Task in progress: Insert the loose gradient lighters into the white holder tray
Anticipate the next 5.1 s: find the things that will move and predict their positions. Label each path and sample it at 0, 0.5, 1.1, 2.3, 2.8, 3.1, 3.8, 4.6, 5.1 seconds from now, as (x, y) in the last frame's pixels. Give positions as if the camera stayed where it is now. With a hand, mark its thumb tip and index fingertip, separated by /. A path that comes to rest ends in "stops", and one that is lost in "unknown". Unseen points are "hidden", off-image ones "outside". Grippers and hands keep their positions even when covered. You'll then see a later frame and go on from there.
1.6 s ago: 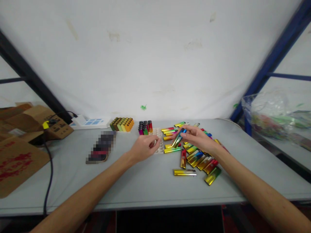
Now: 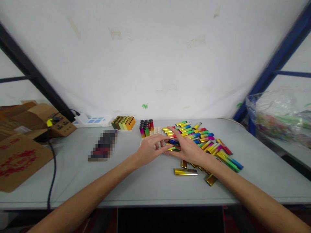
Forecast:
blue-gold gradient lighter: (174, 143) (159, 131) (151, 128) (151, 127) (151, 127) (151, 127) (151, 127) hidden hidden
silver-gold gradient lighter: (186, 172) (186, 172) (186, 172) (174, 150) (184, 130) (185, 130) (186, 134) (182, 130) (167, 136)
left hand: (171, 146)/(171, 140) (155, 129)/(155, 127) (152, 127)/(152, 126) (141, 122)/(144, 121) (144, 123)/(147, 123) (145, 124)/(147, 122) (148, 125)/(150, 125) (151, 128)/(153, 128) (166, 141)/(168, 132)
right hand: (167, 152)/(168, 129) (173, 143)/(172, 128) (176, 141)/(174, 130) (174, 153)/(170, 150) (177, 133)/(180, 134) (181, 128)/(181, 137) (181, 132)/(191, 140) (178, 130)/(178, 131) (173, 139)/(174, 136)

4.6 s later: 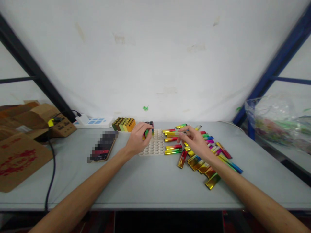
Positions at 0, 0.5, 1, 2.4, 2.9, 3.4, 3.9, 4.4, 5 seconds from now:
silver-gold gradient lighter: (182, 133) (167, 138) (156, 127) (151, 131) stops
left hand: (151, 130)/(154, 129) (166, 143)/(168, 134) (157, 131)/(156, 125) (152, 129)/(154, 127) (152, 131)/(155, 128) (152, 131)/(156, 126) (147, 132)/(152, 135) (154, 133)/(147, 142) (153, 131)/(140, 140)
right hand: (179, 133)/(179, 133) (173, 141)/(174, 138) (177, 137)/(176, 132) (175, 141)/(172, 142) (175, 141)/(173, 142) (180, 136)/(178, 136) (191, 130)/(188, 128) (196, 126)/(194, 126) (193, 146)/(191, 144)

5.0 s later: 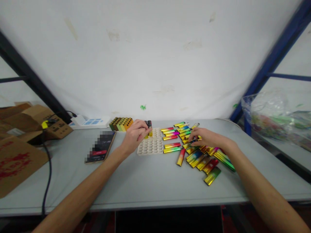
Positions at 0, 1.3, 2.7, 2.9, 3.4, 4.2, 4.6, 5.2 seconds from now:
silver-gold gradient lighter: hidden hidden hidden hidden (190, 133) (182, 132) (181, 134) (180, 139)
left hand: (151, 130)/(138, 140) (148, 129)/(147, 132) (146, 128)/(146, 132) (147, 129)/(147, 132) (147, 129)/(147, 132) (150, 131)/(149, 134) (145, 128)/(145, 131) (144, 126)/(144, 129)
right hand: (191, 144)/(189, 142) (199, 132)/(192, 125) (187, 133)/(183, 130) (183, 139)/(178, 133) (187, 142)/(183, 129) (182, 131)/(181, 131) (178, 131)/(180, 138) (176, 134)/(182, 143)

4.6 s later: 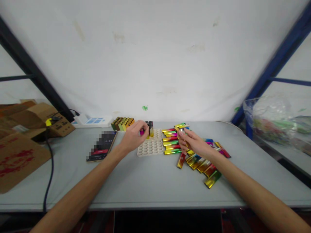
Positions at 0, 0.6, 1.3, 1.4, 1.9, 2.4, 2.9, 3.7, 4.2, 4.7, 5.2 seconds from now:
silver-gold gradient lighter: (182, 135) (181, 141) (177, 145) (177, 148) (177, 152) (173, 145) (150, 130) (149, 133) (148, 133) (149, 133) hidden
left hand: (147, 128)/(147, 131) (146, 127)/(146, 130) (164, 142)/(168, 134) (166, 146)/(173, 138) (167, 153)/(175, 150) (163, 145)/(168, 142) (149, 127)/(149, 123) (151, 131)/(152, 129) (151, 130)/(153, 127) (148, 127)/(151, 124) (150, 130)/(154, 126)
right hand: (179, 132)/(181, 139) (177, 135)/(183, 145) (178, 131)/(167, 142) (178, 132)/(165, 141) (177, 133)/(165, 137) (178, 131)/(166, 138) (180, 132)/(176, 129) (183, 135)/(181, 134) (181, 134)/(180, 133) (184, 128)/(184, 125) (184, 126)/(181, 128)

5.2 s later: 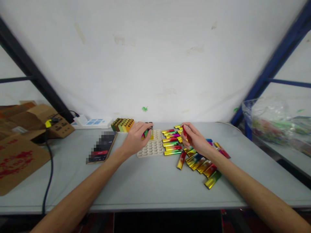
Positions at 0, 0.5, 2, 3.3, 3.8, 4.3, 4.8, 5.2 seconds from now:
red-gold gradient lighter: (185, 135) (188, 135) (166, 139) (155, 124) (154, 122) (154, 123) (154, 125) (155, 126)
left hand: (150, 131)/(154, 127) (154, 135)/(158, 133) (162, 141)/(165, 137) (158, 123)/(153, 121) (157, 123)/(154, 120) stops
right hand: (184, 127)/(181, 128) (185, 129)/(188, 138) (172, 145)/(170, 138) (174, 140)/(172, 140) (174, 141)/(171, 143) (173, 143)/(173, 146) stops

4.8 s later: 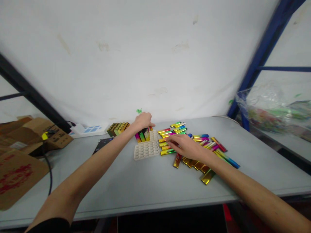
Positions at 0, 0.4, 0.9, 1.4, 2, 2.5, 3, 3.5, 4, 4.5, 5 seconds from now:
blue-gold gradient lighter: hidden hidden hidden hidden (181, 135) (185, 135) (183, 126) (181, 130) (180, 132) (173, 133) (162, 143)
left hand: (154, 125)/(149, 123) (153, 127)/(149, 124) (154, 127)/(149, 125) (154, 130)/(151, 126) (155, 121)/(153, 122) (136, 125)/(137, 126) (136, 127)/(138, 129) (139, 129)/(140, 131) (140, 130)/(141, 132) (145, 132)/(146, 135) (163, 146)/(165, 139)
right hand: (169, 144)/(167, 145) (169, 144)/(168, 146) (171, 140)/(171, 143) (174, 137)/(174, 140) (187, 132)/(185, 131) (187, 135)/(187, 134) (184, 122)/(181, 124) (175, 129)/(182, 136) (173, 131)/(178, 138) (172, 132)/(172, 133) (167, 144)/(166, 140)

